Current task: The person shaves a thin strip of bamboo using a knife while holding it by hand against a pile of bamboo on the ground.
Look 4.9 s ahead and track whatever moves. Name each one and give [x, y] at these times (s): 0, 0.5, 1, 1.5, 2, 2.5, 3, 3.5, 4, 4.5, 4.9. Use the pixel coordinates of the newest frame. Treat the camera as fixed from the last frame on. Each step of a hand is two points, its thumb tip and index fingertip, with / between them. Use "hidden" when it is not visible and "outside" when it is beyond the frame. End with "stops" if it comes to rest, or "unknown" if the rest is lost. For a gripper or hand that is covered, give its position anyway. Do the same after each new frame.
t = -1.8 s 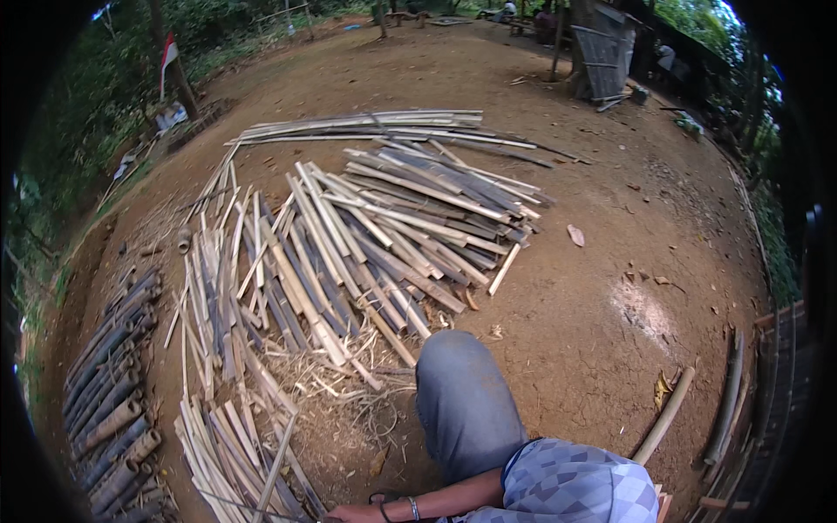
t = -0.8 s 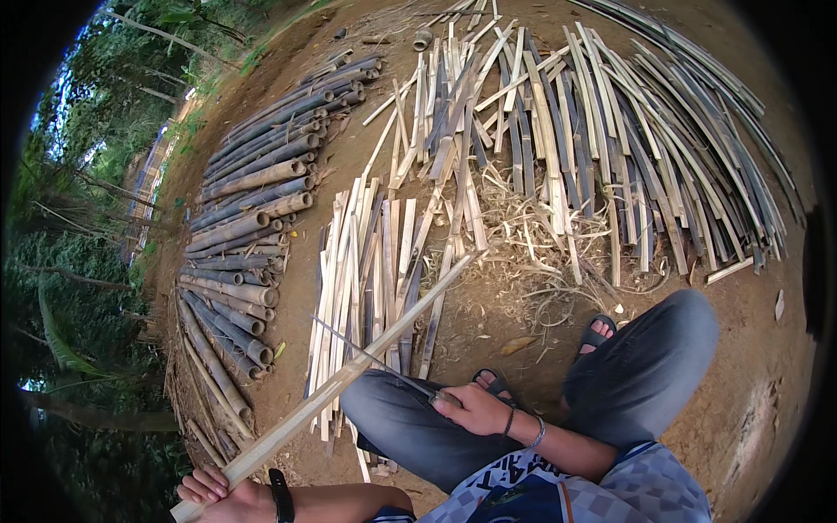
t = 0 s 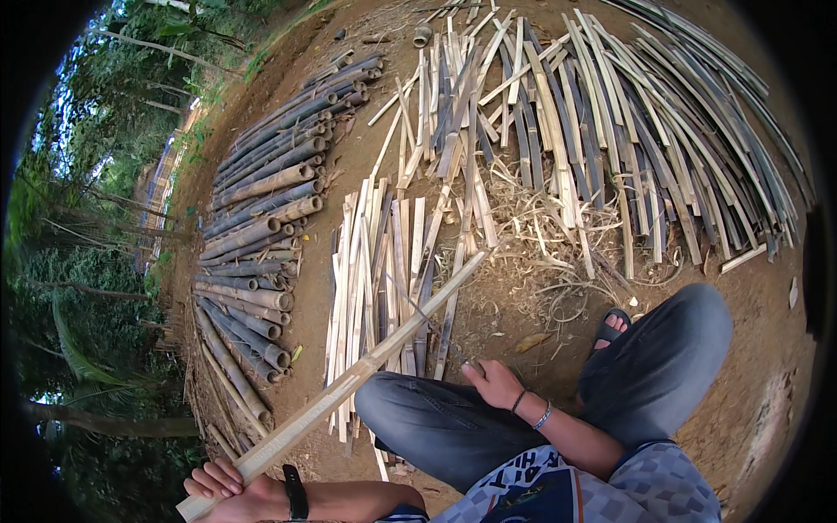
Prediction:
long knife with wooden handle: [433, 327] [453, 312] [403, 350] [436, 325] [457, 310] [438, 333] [445, 324] [470, 310] [447, 321] [452, 315] [417, 317]
pale bamboo strip: [345, 382] [370, 365] [359, 373] [364, 368] [372, 367] [367, 373] [366, 365] stops
left hand: outside/[214, 495] outside/[214, 500] outside/[212, 499] outside/[208, 503] outside/[211, 511] outside/[198, 512] outside/[196, 502] stops
right hand: [461, 373]/[473, 380] [472, 354]/[480, 366] [446, 385]/[461, 389] [460, 364]/[469, 369] [466, 354]/[474, 367] [464, 362]/[477, 377] [468, 351]/[480, 365] [475, 344]/[485, 361] [471, 346]/[481, 360] [468, 342]/[481, 361] [454, 351]/[465, 361]

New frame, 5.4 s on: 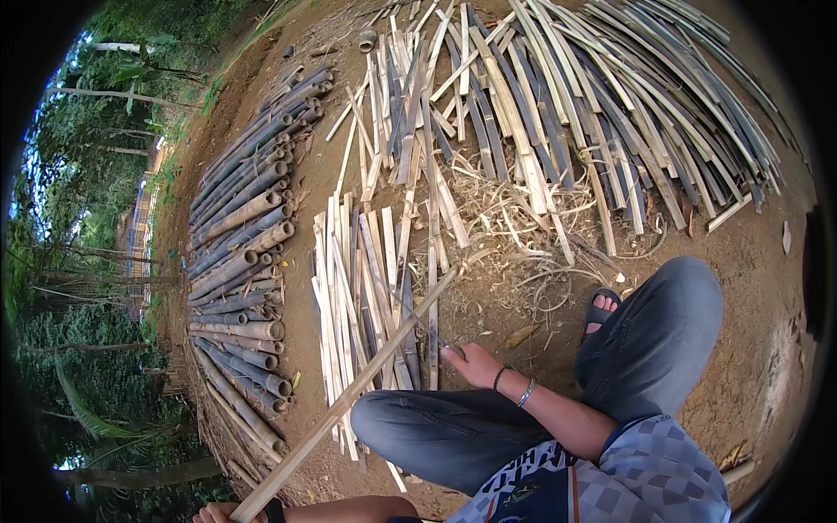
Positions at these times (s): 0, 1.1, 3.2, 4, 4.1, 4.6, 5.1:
long knife with wooden handle: [418, 320] [426, 319] [508, 203] [587, 178] [581, 179] [584, 188] [614, 186]
pale bamboo strip: [352, 392] [359, 384] hidden [363, 361] [360, 362] [317, 364] [331, 321]
right hand: [440, 355]/[457, 366] [449, 345]/[466, 360] [521, 305]/[528, 306] [603, 250]/[606, 269] [599, 252]/[602, 271] [598, 257]/[602, 273] [607, 269]/[613, 278]

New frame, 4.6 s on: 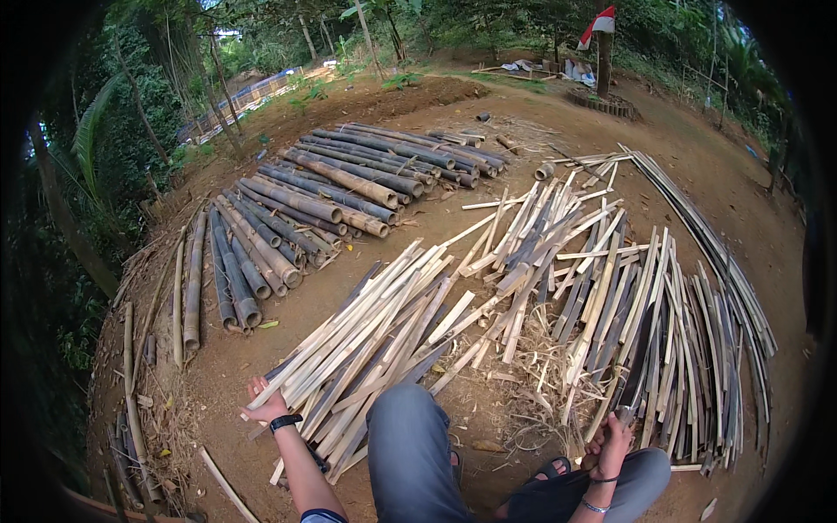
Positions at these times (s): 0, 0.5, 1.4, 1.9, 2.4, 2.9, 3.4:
long knife with wooden handle: [637, 373] [653, 380] [726, 468] [727, 428] [728, 401] [710, 396] [708, 384]
pale bamboo strip: [333, 333] [368, 319] hidden hidden hidden hidden hidden
tan bamboo strip: [586, 335] [586, 335] [586, 335] [586, 335] [600, 312] [596, 320] [611, 332]
left hand: [245, 405]/[257, 384] [264, 381]/[281, 376] [600, 395]/[603, 380] [593, 371]/[588, 360] [601, 347]/[596, 336] [605, 347]/[601, 348] [570, 384]/[571, 389]
right hand: [616, 414]/[610, 426] [622, 420]/[618, 429] [694, 501]/[692, 494] [706, 469]/[696, 475] [687, 452]/[683, 461] [670, 453]/[667, 459] [665, 448]/[663, 452]

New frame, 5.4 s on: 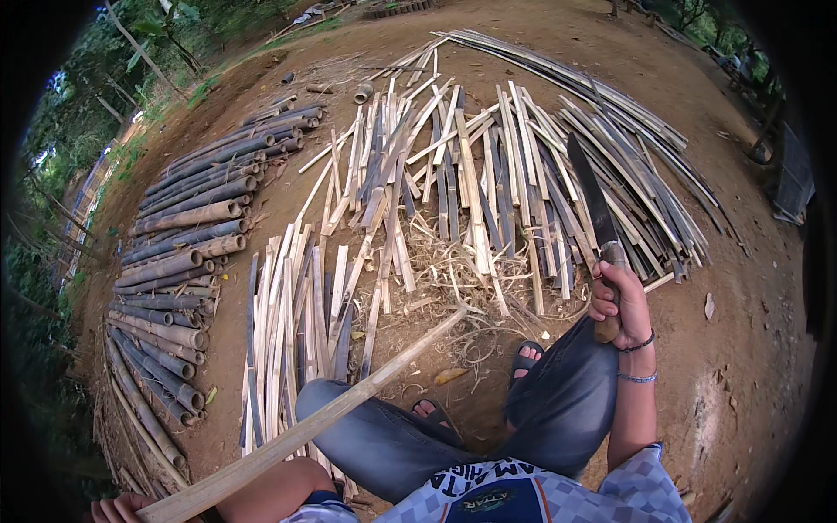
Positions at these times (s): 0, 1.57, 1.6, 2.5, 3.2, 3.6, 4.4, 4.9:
long knife with wooden handle: [599, 222] [340, 334] [341, 333] [347, 327] [368, 324] stops
tan bamboo strip: hidden [271, 363] [272, 362] [278, 365] [281, 364] [283, 363] [289, 355] [292, 359]
right hand: [605, 262]/[601, 273] [395, 390]/[406, 397] [398, 385]/[407, 392] [389, 396]/[399, 394] [399, 386]/[411, 390] stops

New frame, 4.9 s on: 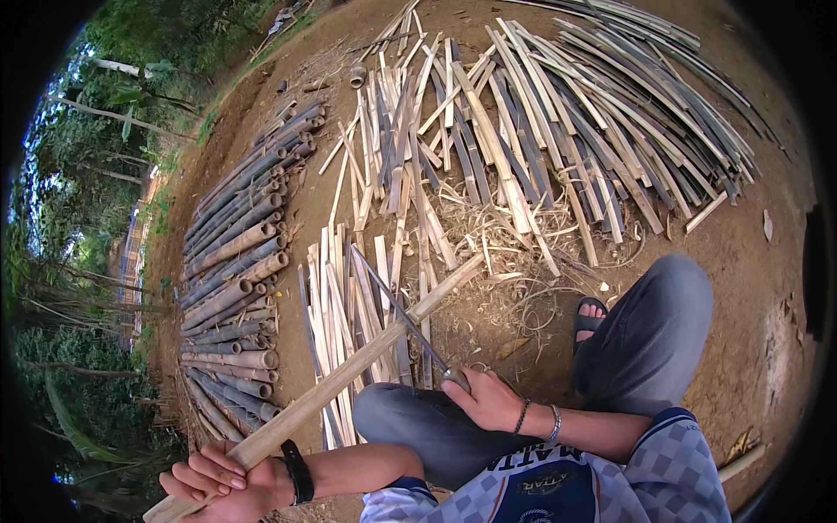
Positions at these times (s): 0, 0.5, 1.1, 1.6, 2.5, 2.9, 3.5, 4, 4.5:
long knife with wooden handle: [411, 324] [376, 352] [381, 352] [424, 329] [391, 346] [425, 322] [420, 316] [417, 322] [402, 288]
tan bamboo strip: [327, 388] [325, 390] [329, 390] [280, 446] [315, 403] [319, 386] [320, 384] [297, 373] [268, 262]
left hand: outside/[202, 496] outside/[202, 497] outside/[208, 500] outside/[215, 508] outside/[201, 497] [169, 517]/[193, 484] [168, 515]/[194, 483] [141, 481]/[166, 445] [56, 295]/[103, 256]
right hand: [445, 389]/[461, 386] [433, 416]/[447, 406] [441, 413]/[456, 394] [457, 385]/[470, 388] [449, 403]/[467, 393] [454, 372]/[470, 376] [457, 372]/[470, 367] [452, 390]/[469, 370] [436, 355]/[451, 354]

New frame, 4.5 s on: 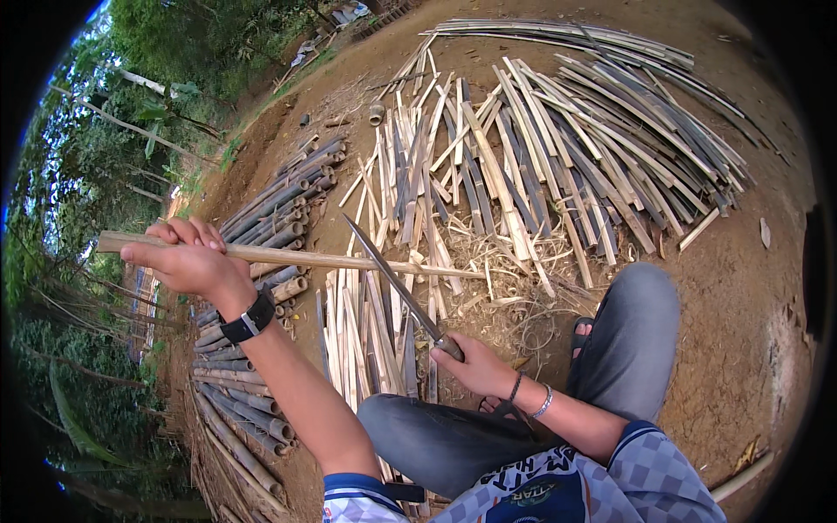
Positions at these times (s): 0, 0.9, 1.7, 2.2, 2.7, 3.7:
long knife with wooden handle: [405, 295] [450, 314] [436, 325] [406, 357] [408, 353] [353, 364]
tan bamboo strip: [301, 258] [335, 344] [341, 363] [336, 388] [331, 386] [299, 356]
left hand: [123, 257]/[170, 236] [151, 435]/[193, 399] [169, 467]/[202, 431] [161, 503]/[192, 472] [156, 495]/[186, 466] [120, 416]/[157, 387]
right hand: [432, 352]/[447, 356] [459, 366]/[472, 369] [460, 365]/[472, 374] [432, 403]/[446, 400] [436, 401]/[452, 407] [416, 402]/[430, 402]

